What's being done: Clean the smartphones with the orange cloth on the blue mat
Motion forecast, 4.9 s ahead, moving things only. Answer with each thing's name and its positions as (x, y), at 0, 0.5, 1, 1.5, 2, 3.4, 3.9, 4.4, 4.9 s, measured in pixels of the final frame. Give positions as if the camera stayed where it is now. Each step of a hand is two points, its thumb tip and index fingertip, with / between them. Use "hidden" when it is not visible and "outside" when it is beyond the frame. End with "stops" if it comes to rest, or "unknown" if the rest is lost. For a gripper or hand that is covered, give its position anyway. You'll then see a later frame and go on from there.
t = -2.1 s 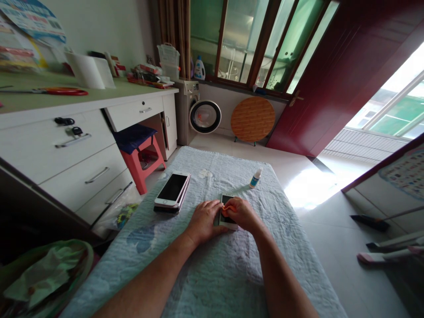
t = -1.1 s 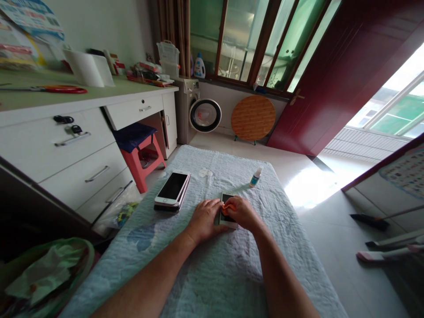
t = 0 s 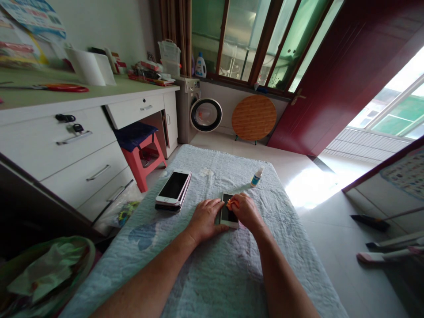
orange cloth: (230, 204) (234, 216) (233, 211) (232, 196) (233, 192) (230, 193) (224, 192) (233, 192) (223, 201)
left hand: (230, 229)/(226, 204) (230, 229)/(226, 204) (230, 227)/(226, 204) (230, 227)/(228, 204) (228, 228)/(226, 203) (231, 229)/(227, 205) (233, 228)/(228, 203) (232, 229)/(227, 205) (229, 228)/(221, 194)
right hand: (233, 203)/(229, 204) (238, 217)/(232, 218) (236, 209)/(231, 209) (234, 194)/(231, 194) (235, 191)/(231, 190) (232, 192)/(229, 193) (227, 191)/(223, 193) (235, 192)/(231, 194) (223, 201)/(220, 207)

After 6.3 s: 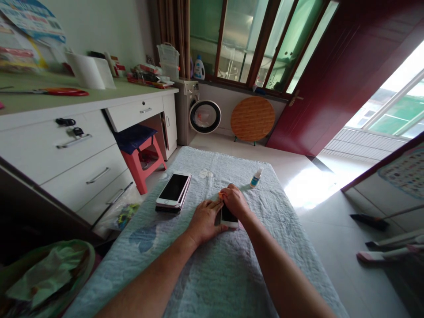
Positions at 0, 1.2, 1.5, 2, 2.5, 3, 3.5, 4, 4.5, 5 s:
orange cloth: (221, 195) (225, 220) (218, 218) (233, 203) (225, 215) (237, 203) (238, 208) (240, 220) (240, 213) (236, 209)
left hand: (231, 229)/(227, 203) (230, 229)/(225, 205) (227, 227)/(226, 205) (231, 231)/(226, 205) (231, 228)/(225, 206) (231, 231)/(227, 206) (232, 230)/(227, 206) (232, 229)/(226, 206) (231, 231)/(227, 206) (226, 220)/(227, 210)
right hand: (223, 194)/(221, 198) (227, 221)/(225, 227) (220, 219)/(218, 224) (235, 202)/(232, 205) (225, 216)/(222, 221) (239, 202)/(236, 203) (241, 208)/(237, 207) (243, 220)/(240, 220) (242, 213)/(239, 211) (238, 208)/(236, 208)

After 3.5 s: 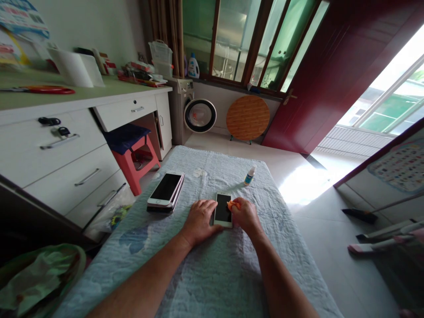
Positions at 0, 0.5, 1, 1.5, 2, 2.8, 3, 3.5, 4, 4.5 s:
white smartphone: (223, 209) (224, 209) (222, 210) (221, 207) (217, 203) (223, 211) stops
orange cloth: (232, 206) (233, 217) (233, 211) (229, 207) (229, 205) (231, 204) (232, 203) (227, 217) (228, 207) (224, 209)
left hand: (225, 228)/(220, 205) (225, 227)/(220, 205) (224, 229)/(220, 205) (219, 218)/(221, 208) (220, 213)/(218, 199) (221, 228)/(221, 209) (222, 229)/(220, 213) (229, 226)/(222, 214) stops
right hand: (234, 206)/(231, 205) (237, 218)/(233, 218) (235, 211)/(232, 209) (230, 206)/(229, 206) (228, 202)/(228, 206) (231, 204)/(230, 203) (233, 206)/(228, 198) (227, 220)/(221, 222) (227, 205)/(224, 207) (224, 210)/(219, 212)

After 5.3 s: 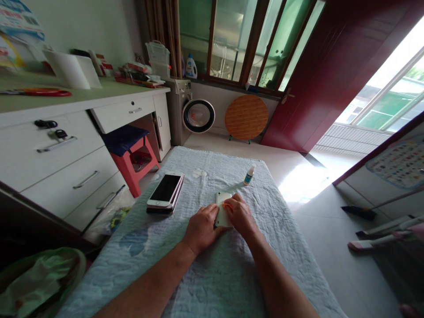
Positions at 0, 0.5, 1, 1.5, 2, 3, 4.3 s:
orange cloth: (227, 206) (231, 201) (221, 205) (225, 199) (224, 195) hidden hidden
right hand: (226, 205)/(223, 208) (232, 200)/(228, 205) (221, 203)/(217, 206) (225, 200)/(220, 200) (223, 200)/(218, 200) (217, 196)/(214, 196) (216, 196)/(212, 195)

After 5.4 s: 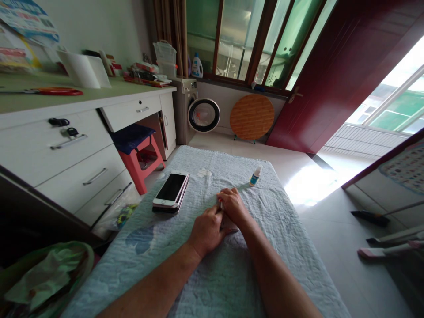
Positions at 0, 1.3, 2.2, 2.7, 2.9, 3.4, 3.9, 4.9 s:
orange cloth: hidden (235, 196) (235, 201) (235, 201) (235, 207) (234, 219) (235, 212) (233, 218)
right hand: (220, 199)/(217, 202) (236, 195)/(233, 198) (236, 199)/(234, 201) (236, 200)/(234, 201) (236, 205)/(235, 207) (235, 219)/(234, 220) (235, 212)/(235, 215) (235, 217)/(233, 219)

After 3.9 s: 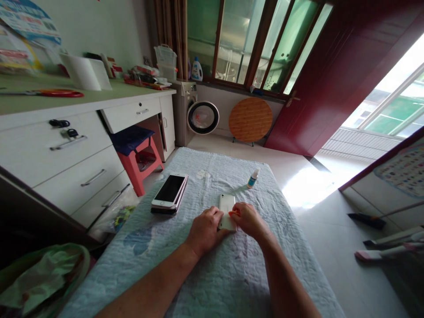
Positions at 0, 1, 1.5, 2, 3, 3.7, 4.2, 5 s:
orange cloth: (233, 214) (231, 219) (231, 218) (232, 217) (230, 208) (232, 220) (235, 217) (235, 205)
right hand: (232, 213)/(232, 216) (232, 218)/(231, 220) (232, 218)/(232, 220) (232, 218)/(232, 221) (229, 207)/(229, 210) (232, 221)/(233, 226) (237, 214)/(237, 220) (237, 204)/(236, 209)

